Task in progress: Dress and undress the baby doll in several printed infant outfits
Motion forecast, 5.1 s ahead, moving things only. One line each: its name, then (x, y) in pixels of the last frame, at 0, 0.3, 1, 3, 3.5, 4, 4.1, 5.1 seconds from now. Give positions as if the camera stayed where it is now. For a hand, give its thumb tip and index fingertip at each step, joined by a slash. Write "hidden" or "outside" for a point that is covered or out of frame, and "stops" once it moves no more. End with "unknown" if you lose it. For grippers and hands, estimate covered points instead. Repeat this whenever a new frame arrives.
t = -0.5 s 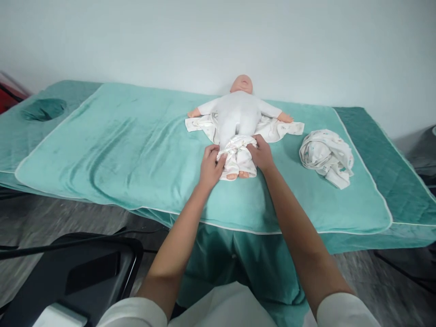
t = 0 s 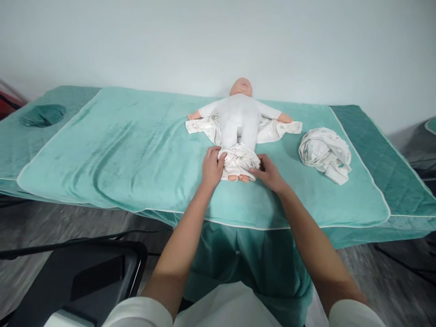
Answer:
baby doll: (239, 112) (239, 112) (239, 112) (239, 112) (239, 112) (239, 112) (239, 112) (205, 101)
pastel-print baby pants: (239, 162) (239, 165) (243, 188) hidden (166, 268) (190, 169) (194, 169) (168, 156)
left hand: (224, 153)/(223, 155) (226, 155)/(224, 161) (236, 188)/(226, 189) (203, 148)/(173, 158) (215, 142)/(198, 104) (193, 151)/(193, 143) (192, 143)/(190, 134) (204, 109)/(209, 114)
right hand: (247, 171)/(252, 163) (242, 184)/(252, 161) (248, 186)/(255, 176) unknown

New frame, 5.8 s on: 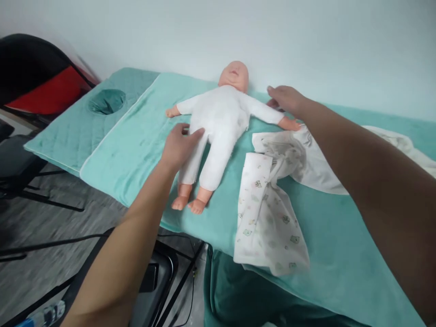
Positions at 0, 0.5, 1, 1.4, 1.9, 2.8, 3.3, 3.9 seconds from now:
pastel-print baby pants: (267, 216) (284, 232) outside hidden outside outside (127, 295) (127, 295)
pastel-print baby shirt: (317, 165) (370, 183) hidden hidden (197, 324) (121, 289) (140, 273) (140, 273)
teal-print baby shirt: (402, 145) (402, 145) (402, 145) (402, 145) (402, 145) (402, 145) (402, 145) outside
left hand: (204, 131)/(198, 131) (287, 196)/(288, 192) outside unknown
right hand: (268, 89)/(269, 101) (349, 142)/(334, 140) outside outside/(431, 325) unknown

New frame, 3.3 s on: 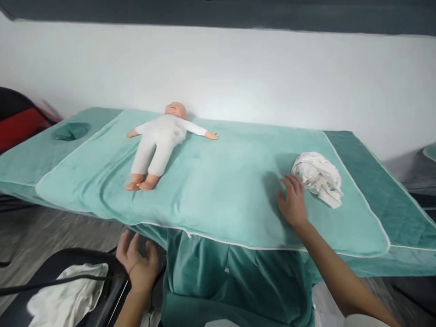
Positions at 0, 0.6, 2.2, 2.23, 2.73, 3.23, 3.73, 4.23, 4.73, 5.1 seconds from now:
teal-print baby shirt: (316, 174) (275, 163) (240, 156) (240, 156) (244, 162) (248, 162) (248, 164) (254, 166) (267, 182) (271, 165)
teal-print baby pants: hidden hidden (253, 168) (253, 168) (306, 167) (325, 187) (323, 181) (336, 188) stops
left hand: (151, 244)/(139, 234) (257, 169)/(253, 161) (253, 167)/(247, 156) (252, 167)/(247, 156) (231, 158)/(231, 156) (234, 158)/(234, 156) (237, 162)/(236, 158) (248, 149)/(244, 151) (269, 138)/(267, 139) (237, 126)/(242, 125)
right hand: (277, 191)/(277, 181) (283, 170)/(287, 169) (247, 180)/(250, 156) (245, 180)/(250, 158) (306, 163)/(301, 157) (323, 179)/(330, 176) (320, 190)/(325, 176) (322, 177)/(340, 159) (273, 143)/(267, 131) (300, 134)/(288, 132)

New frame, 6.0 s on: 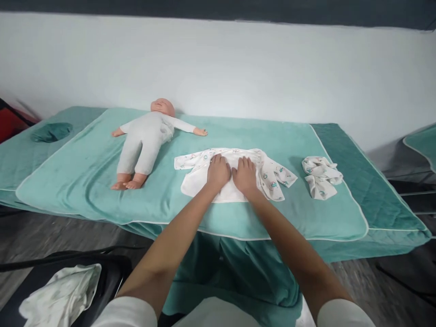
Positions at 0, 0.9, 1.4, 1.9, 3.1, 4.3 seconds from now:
teal-print baby shirt: (233, 174) (231, 161) (232, 160) (232, 160) (226, 160) (231, 161)
left hand: (227, 164)/(225, 160) (228, 144)/(222, 140) (229, 155)/(221, 147) (227, 155)/(221, 148) (194, 150)/(185, 142) (191, 152)/(191, 148)
right hand: (234, 169)/(237, 160) (238, 146)/(245, 139) (239, 145)/(245, 139) (232, 153)/(236, 145) (222, 156)/(227, 146) (287, 151)/(291, 148)

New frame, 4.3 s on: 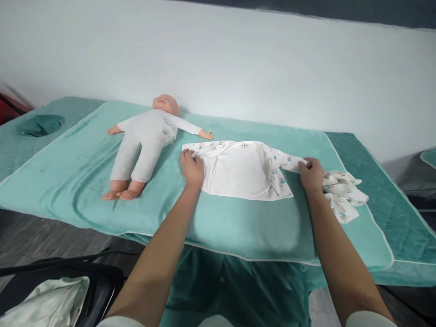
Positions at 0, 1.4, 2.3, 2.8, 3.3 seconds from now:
left hand: (196, 158)/(196, 153) (215, 157)/(219, 151) (210, 180)/(214, 175) (204, 184)/(209, 178) (201, 183)/(207, 179)
right hand: (302, 161)/(306, 158) (283, 172)/(284, 162) (271, 185)/(266, 175) (292, 174)/(293, 172) (276, 164)/(274, 164)

